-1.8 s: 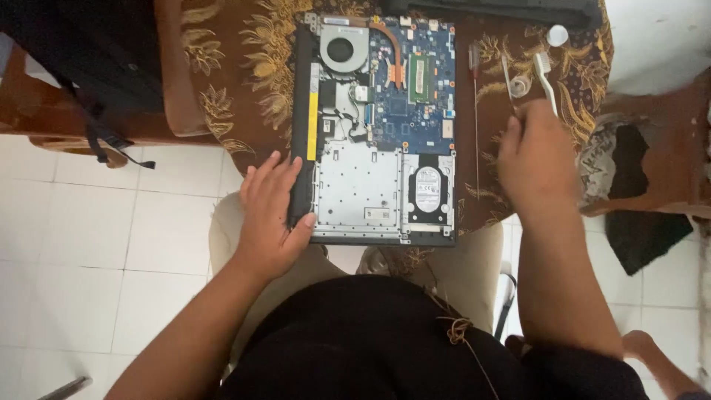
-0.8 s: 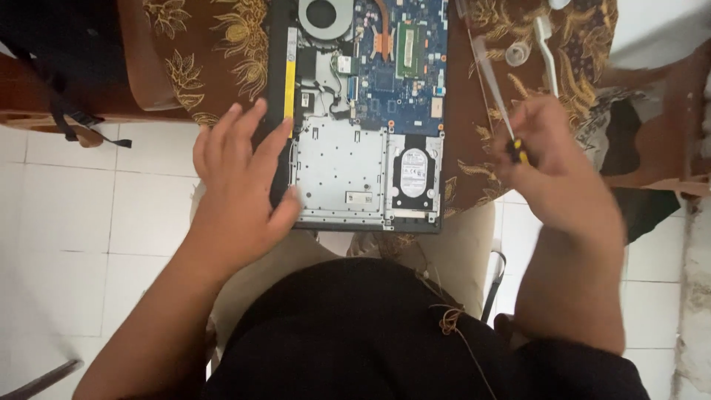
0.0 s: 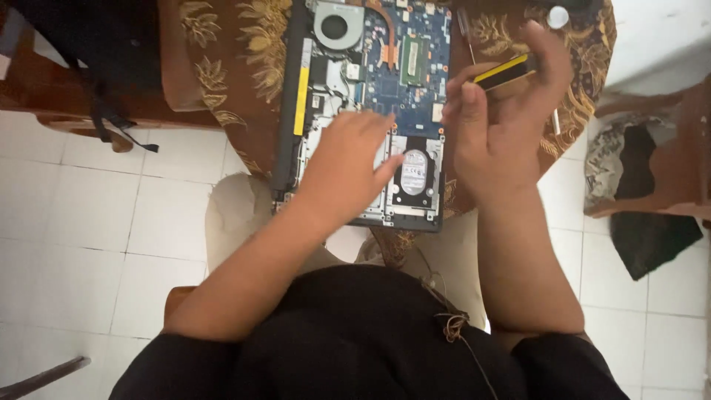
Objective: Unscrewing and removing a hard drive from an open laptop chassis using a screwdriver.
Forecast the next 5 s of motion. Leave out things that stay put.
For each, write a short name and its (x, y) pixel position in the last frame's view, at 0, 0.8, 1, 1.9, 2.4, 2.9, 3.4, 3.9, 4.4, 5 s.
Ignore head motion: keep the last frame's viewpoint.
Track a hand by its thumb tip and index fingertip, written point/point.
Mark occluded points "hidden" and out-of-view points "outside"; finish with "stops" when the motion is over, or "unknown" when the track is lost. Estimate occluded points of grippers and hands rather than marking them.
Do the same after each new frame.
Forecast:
yellow and black screwdriver: (484, 80) (450, 90) (447, 92) (437, 106) (439, 110) (440, 107) (420, 97) (427, 96) (435, 77) (437, 77)
left hand: (405, 158)/(396, 116) (402, 164)/(389, 143) (402, 163)/(390, 141) (400, 164)/(390, 141) (400, 160)/(386, 137) (399, 163)/(386, 137) (401, 166)/(391, 138) (407, 125)/(408, 130) (419, 122)/(396, 115) (414, 122)/(404, 128)
right hand: (472, 83)/(521, 34) (443, 97)/(476, 57) (442, 97)/(475, 59) (435, 113)/(456, 85) (443, 119)/(462, 84) (447, 113)/(467, 78) (419, 108)/(432, 64) (447, 89)/(438, 62) (439, 79)/(450, 55) (427, 81)/(428, 25)

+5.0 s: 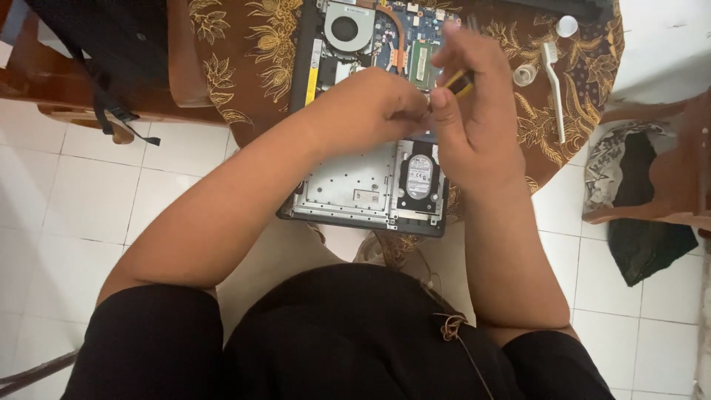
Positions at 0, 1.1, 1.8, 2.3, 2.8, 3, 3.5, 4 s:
yellow and black screwdriver: (451, 86) (462, 92) (509, 88) (456, 129) (464, 126) (559, 58) (544, 72) (550, 70)
left hand: (423, 127)/(412, 132) (419, 129)/(413, 126) (402, 127)/(402, 132) (406, 122)/(400, 126) (416, 146)/(403, 132) (408, 184)/(396, 159) (409, 210)/(409, 179) (415, 213)/(425, 178)
right hand: (441, 89)/(444, 33) (454, 95)/(482, 45) (532, 72)/(575, 39) (420, 137)/(427, 113) (429, 115)/(430, 122) (535, 53)/(548, 63) (530, 75)/(537, 76) (541, 72)/(544, 59)

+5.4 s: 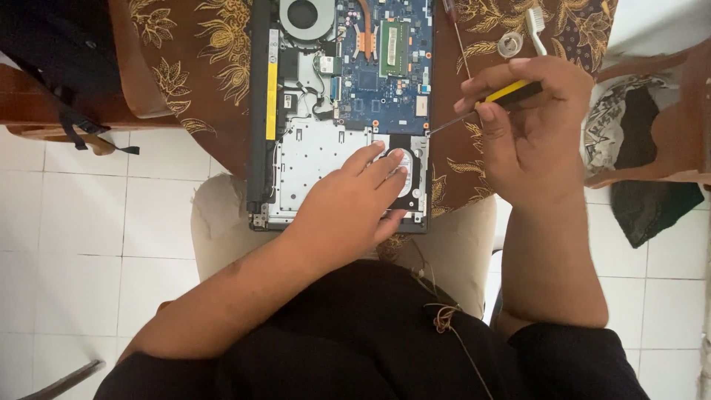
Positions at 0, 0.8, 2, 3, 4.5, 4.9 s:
yellow and black screwdriver: (491, 100) (488, 102) (482, 109) (493, 112) (503, 90) (520, 98)
left hand: (399, 212)/(400, 176) (399, 214)/(402, 176) (399, 213)/(402, 175) (453, 134)/(446, 133) (456, 130)/(430, 124) (455, 138)/(427, 129)
right hand: (489, 102)/(516, 75) (488, 106)/(514, 82) (486, 112)/(507, 95) (535, 96)/(517, 91) (482, 99)/(527, 48) (499, 96)/(526, 39)

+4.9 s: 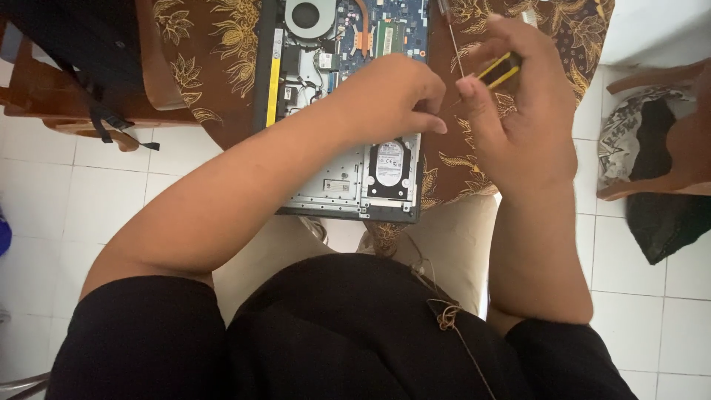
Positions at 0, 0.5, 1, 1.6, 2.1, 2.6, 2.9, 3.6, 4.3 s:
yellow and black screwdriver: (489, 78) (496, 76) (501, 82) (509, 90) (489, 91) (489, 92) (488, 94) (468, 96) (474, 84)
left hand: (445, 129)/(418, 119) (425, 128)/(427, 123) (426, 131)/(415, 128) (411, 117)/(420, 119) (407, 108)/(418, 123) (417, 137)/(415, 123) (416, 140)/(419, 122) (424, 130)/(443, 108) (445, 123)/(418, 117)
right hand: (468, 75)/(493, 23) (506, 63)/(524, 9) (482, 81)/(520, 26) (476, 85)/(516, 38) (472, 93)/(508, 56) (479, 93)/(508, 53) (478, 94)/(505, 58) (456, 104)/(471, 78) (463, 95)/(488, 40)

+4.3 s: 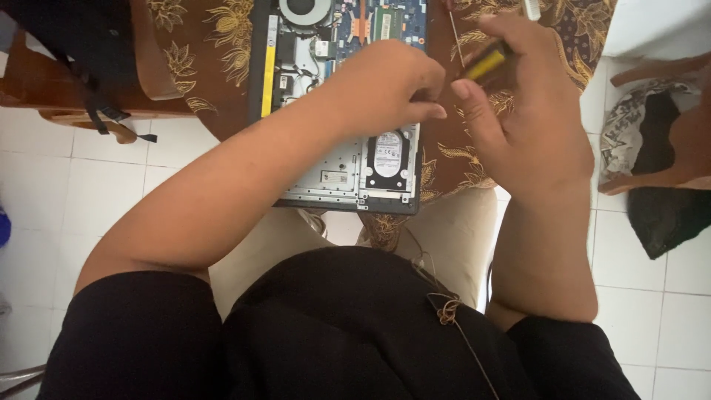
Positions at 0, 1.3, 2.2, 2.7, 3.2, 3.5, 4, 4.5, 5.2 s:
yellow and black screwdriver: (474, 69) (532, 53) (462, 91) (439, 109) (550, 22) (530, 31) (511, 98) (461, 182) (439, 193)
left hand: (445, 112)/(417, 107) (444, 119)/(440, 94) (421, 95)/(401, 101) (411, 98)/(377, 111) (396, 191)/(391, 161) (379, 205)/(377, 187) (381, 191)/(389, 172) (384, 184)/(390, 174) (386, 193)/(410, 174)
right hand: (462, 81)/(489, 22) (510, 46)/outside (426, 91)/(429, 96) (414, 112)/(409, 112) (533, 24)/(536, 23) (522, 34)/(521, 27) (496, 110)/(542, 30) (464, 192)/(497, 164) (464, 227)/(448, 194)

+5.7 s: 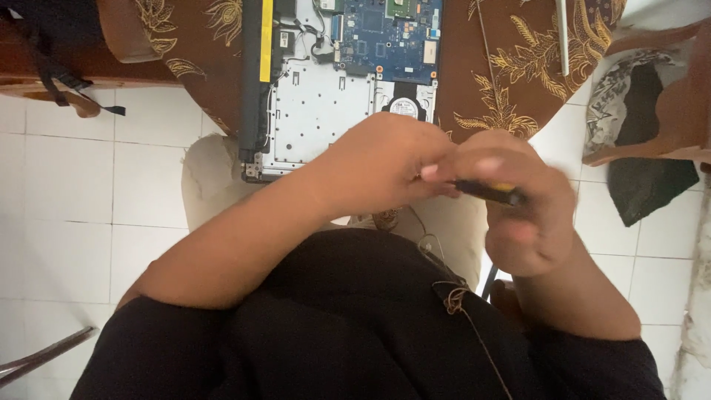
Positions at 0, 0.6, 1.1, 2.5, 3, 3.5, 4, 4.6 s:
yellow and black screwdriver: (474, 188) (474, 166) (484, 167) (493, 155) (473, 164) (489, 166) (503, 148) (506, 150)
left hand: (457, 191)/(444, 180) (455, 178)/(428, 171) (435, 180)/(425, 176) (443, 178)/(427, 174) (441, 189)/(438, 177) (442, 186)/(424, 181) (449, 185)/(426, 176) (426, 185)/(426, 179)
right hand: (518, 233)/(478, 169) (486, 171)/(476, 141) (498, 170)/(533, 152) (462, 161)/(529, 108) (473, 170)/(501, 138) (490, 178)/(519, 125) (482, 147)/(550, 105) (505, 149)/(550, 113)

